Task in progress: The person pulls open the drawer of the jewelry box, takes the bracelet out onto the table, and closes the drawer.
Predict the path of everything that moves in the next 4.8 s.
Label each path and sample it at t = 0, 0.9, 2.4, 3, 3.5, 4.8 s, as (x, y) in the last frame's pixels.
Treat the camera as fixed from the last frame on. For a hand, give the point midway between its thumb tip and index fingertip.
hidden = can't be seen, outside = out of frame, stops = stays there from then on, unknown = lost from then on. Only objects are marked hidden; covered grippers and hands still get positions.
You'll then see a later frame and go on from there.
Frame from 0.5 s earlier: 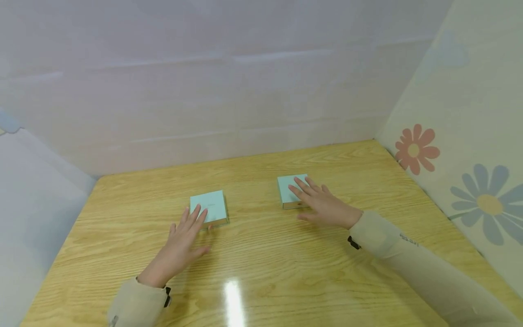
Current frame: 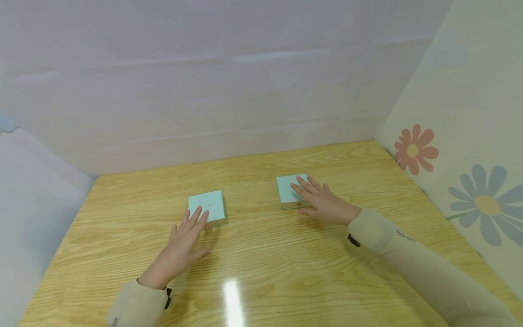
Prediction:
left hand: (213, 232) (217, 233) (246, 231) (258, 230) (267, 227) (280, 219)

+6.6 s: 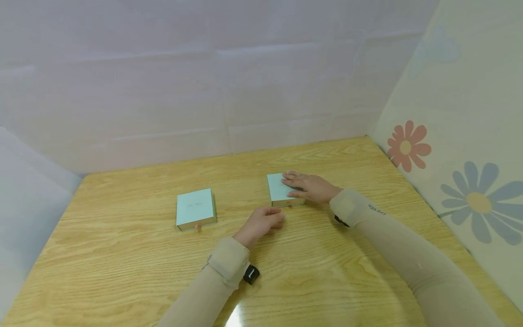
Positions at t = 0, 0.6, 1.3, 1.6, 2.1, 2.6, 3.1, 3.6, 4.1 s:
left hand: (288, 213) (295, 212) (298, 206) (298, 205) (299, 205) (299, 206) stops

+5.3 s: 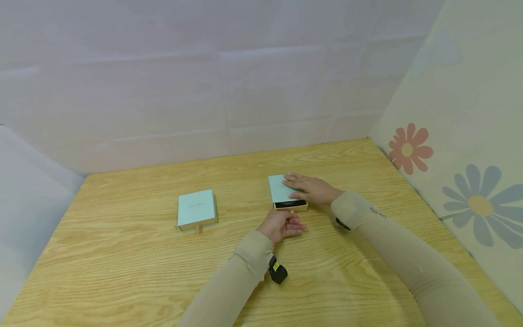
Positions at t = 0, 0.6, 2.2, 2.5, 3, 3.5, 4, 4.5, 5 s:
left hand: (302, 214) (305, 217) (307, 222) (307, 222) (307, 224) (308, 226) (308, 227) stops

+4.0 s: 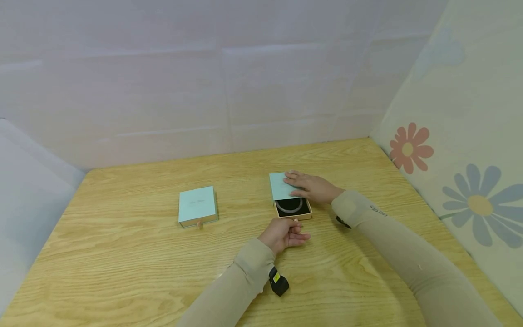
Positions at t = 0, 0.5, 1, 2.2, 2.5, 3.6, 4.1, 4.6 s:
left hand: (307, 224) (307, 225) (308, 227) (307, 212) (307, 214) stops

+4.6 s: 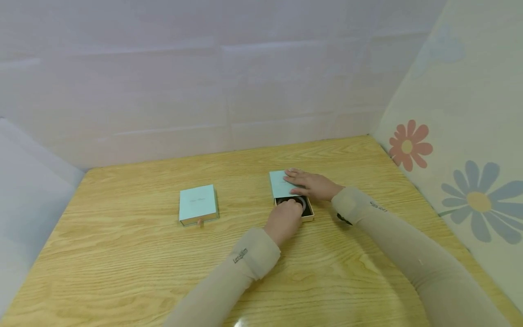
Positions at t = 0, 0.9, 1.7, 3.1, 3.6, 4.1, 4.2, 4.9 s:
translucent bangle bracelet: (293, 204) (294, 205) (285, 204) (265, 194) (262, 192) (257, 191) (256, 191) (252, 190)
left hand: (305, 215) (299, 205) (285, 199) (263, 194) (260, 193) (255, 192) (254, 192) (252, 190)

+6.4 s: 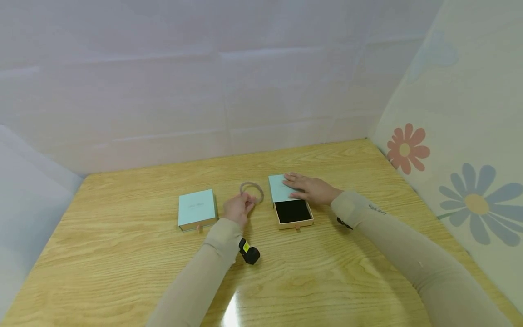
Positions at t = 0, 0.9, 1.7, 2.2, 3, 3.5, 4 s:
left hand: (253, 193) (254, 200) (255, 201) (256, 203) (254, 204) (254, 205) (261, 207)

